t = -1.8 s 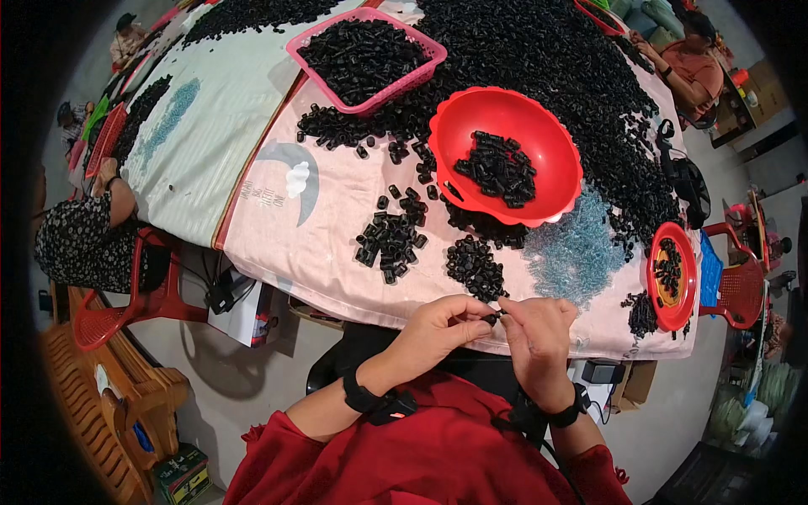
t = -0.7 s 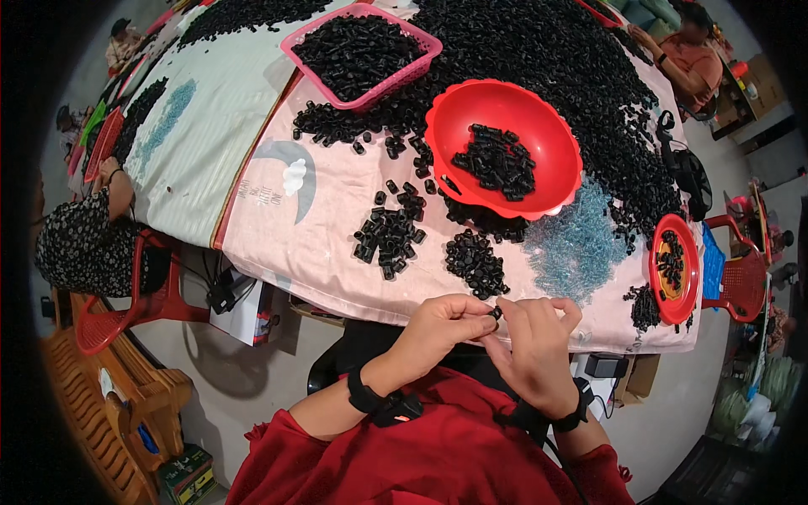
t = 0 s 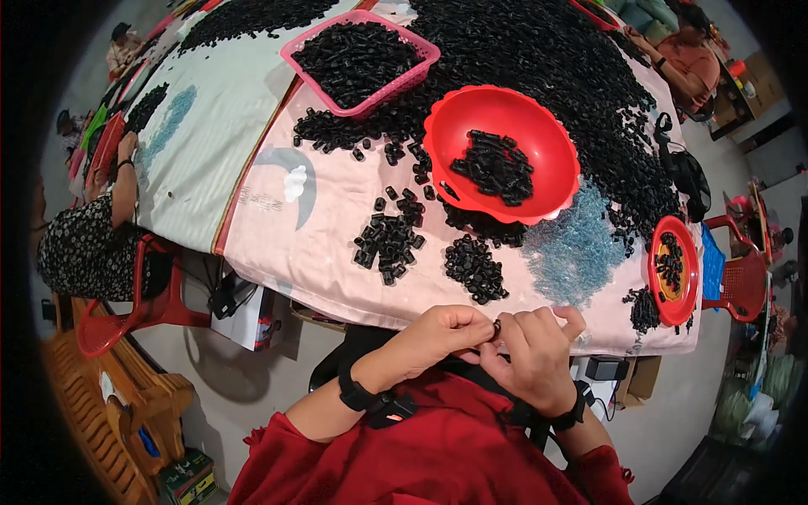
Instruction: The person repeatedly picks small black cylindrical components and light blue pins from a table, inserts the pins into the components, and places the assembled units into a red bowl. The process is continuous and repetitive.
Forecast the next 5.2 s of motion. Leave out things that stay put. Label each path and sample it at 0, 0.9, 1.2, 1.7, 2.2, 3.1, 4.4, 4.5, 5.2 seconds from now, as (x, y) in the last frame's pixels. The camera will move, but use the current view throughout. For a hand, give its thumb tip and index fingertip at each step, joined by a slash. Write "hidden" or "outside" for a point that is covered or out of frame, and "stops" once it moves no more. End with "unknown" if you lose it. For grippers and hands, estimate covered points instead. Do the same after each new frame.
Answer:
black cylindrical component: (496, 327) (489, 328) (486, 322) hidden hidden hidden (462, 306) (460, 306) (445, 311)
black cylindrical component: hidden hidden hidden hidden hidden (493, 301) (497, 311) (495, 312) (474, 316)
left hand: (490, 327)/(494, 339) (485, 330)/(497, 326) (482, 328)/(496, 321) (479, 328)/(488, 331) (430, 249)/(419, 235) (488, 297)/(503, 302) (492, 314)/(502, 306) (491, 313)/(501, 307) (470, 317)/(478, 311)
right hand: (490, 344)/(499, 324) (554, 283)/(552, 264) (555, 282)/(552, 274) (563, 270)/(563, 262) (568, 266)/(571, 264) (532, 302)/(529, 293) (511, 317)/(506, 304) (508, 320)/(501, 304) (507, 297)/(510, 290)

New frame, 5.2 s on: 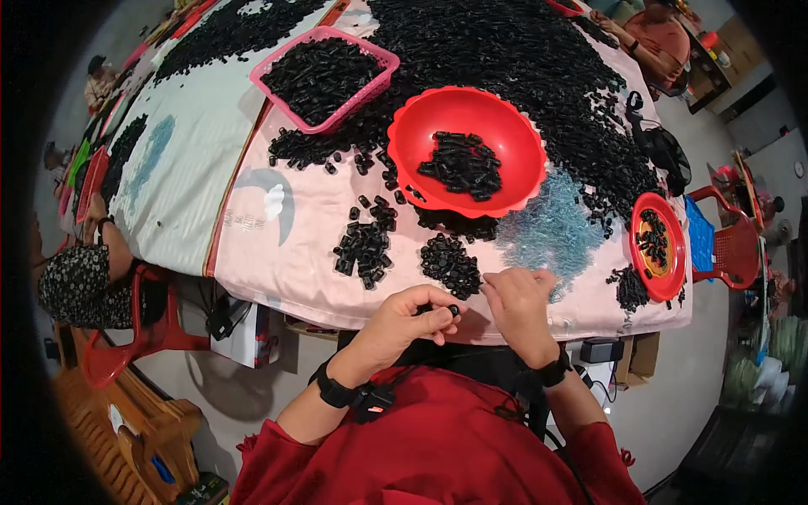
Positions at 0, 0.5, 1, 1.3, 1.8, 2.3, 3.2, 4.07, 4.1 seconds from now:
black cylindrical component: (424, 309) (427, 311) (440, 312) (440, 313) (440, 314) (440, 314) (440, 314) hidden hidden
black cylindrical component: (453, 311) (459, 310) (473, 313) (475, 314) (475, 313) (476, 313) (478, 313) (475, 330) (474, 331)
left hand: (449, 312)/(457, 306) (452, 311)/(465, 308) (468, 315)/(479, 312) (468, 316)/(479, 312) (470, 316)/(476, 315) (470, 318)/(477, 316) (470, 314)/(475, 318) (472, 324)/(472, 339) (471, 325)/(471, 341)
right hand: (486, 289)/(488, 282) (494, 291)/(500, 288) (494, 313)/(495, 302) (490, 314)/(488, 299) (487, 314)/(481, 300) (487, 313)/(480, 302) (481, 330)/(479, 302) (471, 341)/(480, 331) (470, 343)/(478, 335)

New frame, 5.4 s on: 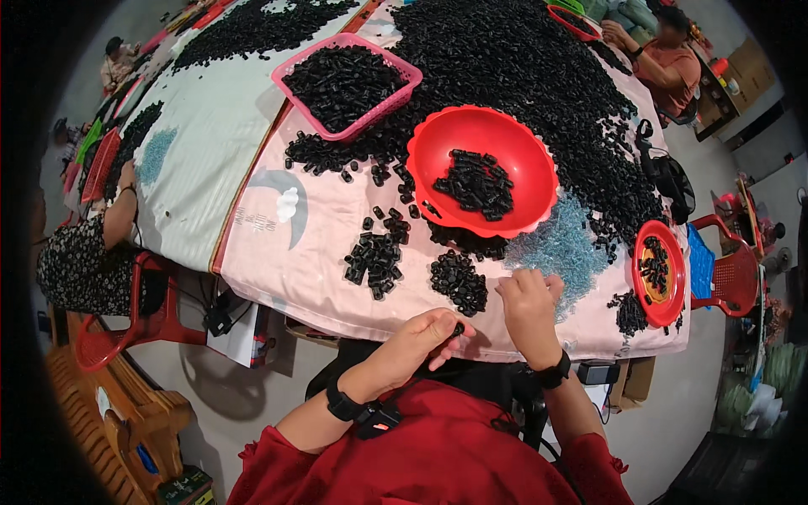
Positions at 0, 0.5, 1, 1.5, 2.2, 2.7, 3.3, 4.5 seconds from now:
handful of black cylindrical components: hidden hidden hidden hidden (386, 173) (394, 180) (403, 180) (414, 249)
left hand: (450, 311)/(471, 331) (442, 299)/(465, 327) (439, 214)/(452, 218) (451, 154)/(453, 166) (393, 196)/(401, 190) (409, 210)/(410, 204) (404, 204)/(416, 197) (417, 254)/(416, 248)
right hand: (503, 290)/(502, 282) (529, 283)/(531, 279) (511, 290)/(512, 284) stops

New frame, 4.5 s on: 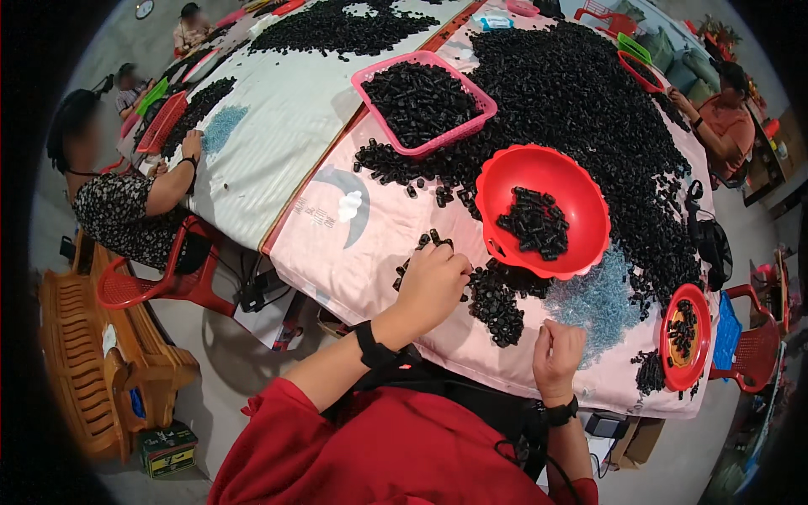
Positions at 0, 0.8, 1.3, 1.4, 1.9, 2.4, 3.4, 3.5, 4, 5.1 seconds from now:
handful of black cylindrical components: (463, 273) (482, 278) (464, 285) stops
left hand: (465, 278)/(465, 272) (480, 296)/(479, 289) (479, 347)/(483, 344) (482, 348)/(486, 345) (486, 352)/(500, 354) (486, 347)/(505, 349) (493, 358)/(506, 358) (492, 358)/(505, 359) (491, 359)/(503, 361) (489, 352)/(498, 351)
right hand: (545, 332)/(547, 325) (541, 338)/(538, 324) (513, 340)/(506, 311) (512, 336)/(507, 307) (518, 336)/(510, 312) (519, 358)/(520, 349) (538, 322)/(539, 312) (536, 320)/(537, 310) (529, 315)/(530, 311) (507, 353)/(511, 344)

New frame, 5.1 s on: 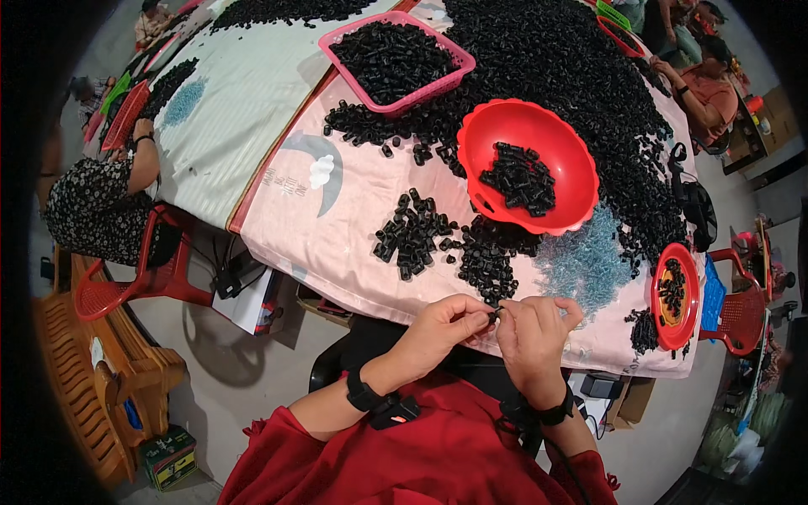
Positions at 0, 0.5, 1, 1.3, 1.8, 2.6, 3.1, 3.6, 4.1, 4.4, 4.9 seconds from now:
black cylindrical component: hidden hidden hidden hidden hidden hidden hidden hidden hidden (451, 263) (494, 309)
left hand: (481, 316)/(490, 315) (484, 316)/(494, 315) (487, 312)/(497, 321) (491, 317)/(498, 324) (490, 323)/(491, 334) (484, 315)/(490, 321) (473, 310)/(488, 317) (450, 249)/(447, 245) (451, 259)/(449, 254) (467, 270)/(462, 261) (486, 303)/(505, 309)
right hand: (501, 316)/(505, 306) (503, 319)/(507, 307) (494, 334)/(504, 304) (493, 337)/(499, 310) (488, 338)/(501, 317) (534, 294)/(539, 284) (562, 280)/(563, 271) (554, 288)/(554, 277) (552, 294)/(554, 281) (553, 297)/(558, 285) (533, 319)/(537, 309)

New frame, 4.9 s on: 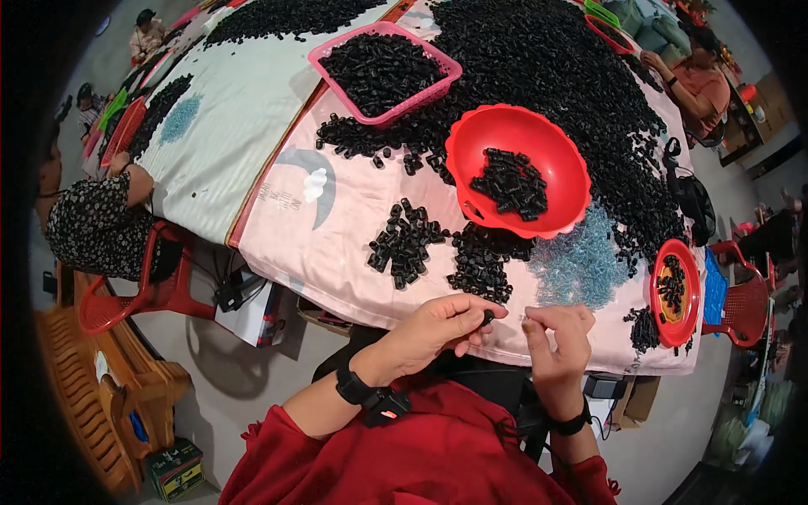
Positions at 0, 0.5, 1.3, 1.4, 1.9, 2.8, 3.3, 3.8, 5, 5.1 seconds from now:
black cylindrical component: (489, 314) (488, 331) (498, 333) (498, 331) (497, 343) (496, 330) (501, 330) (499, 328) (501, 330) (502, 333)
light blue pin: (523, 317) (527, 318) (503, 330) (503, 328) hidden hidden hidden hidden hidden hidden
left hand: (480, 309)/(499, 314) (485, 326)/(501, 321) (491, 333)/(497, 324) (491, 333)/(497, 325) (492, 346)/(497, 337) (488, 333)/(501, 327) (497, 337)/(503, 329) (493, 336)/(498, 325) (496, 337)/(499, 336) (496, 337)/(499, 339)
right hand: (528, 324)/(531, 313) (528, 324)/(531, 319) (509, 337)/(509, 327) (508, 337)/(509, 327) (525, 297)/(525, 286) (535, 315)/(531, 301) (518, 333)/(519, 316) (510, 330)/(513, 314) (509, 331)/(507, 324) (508, 337)/(504, 328)

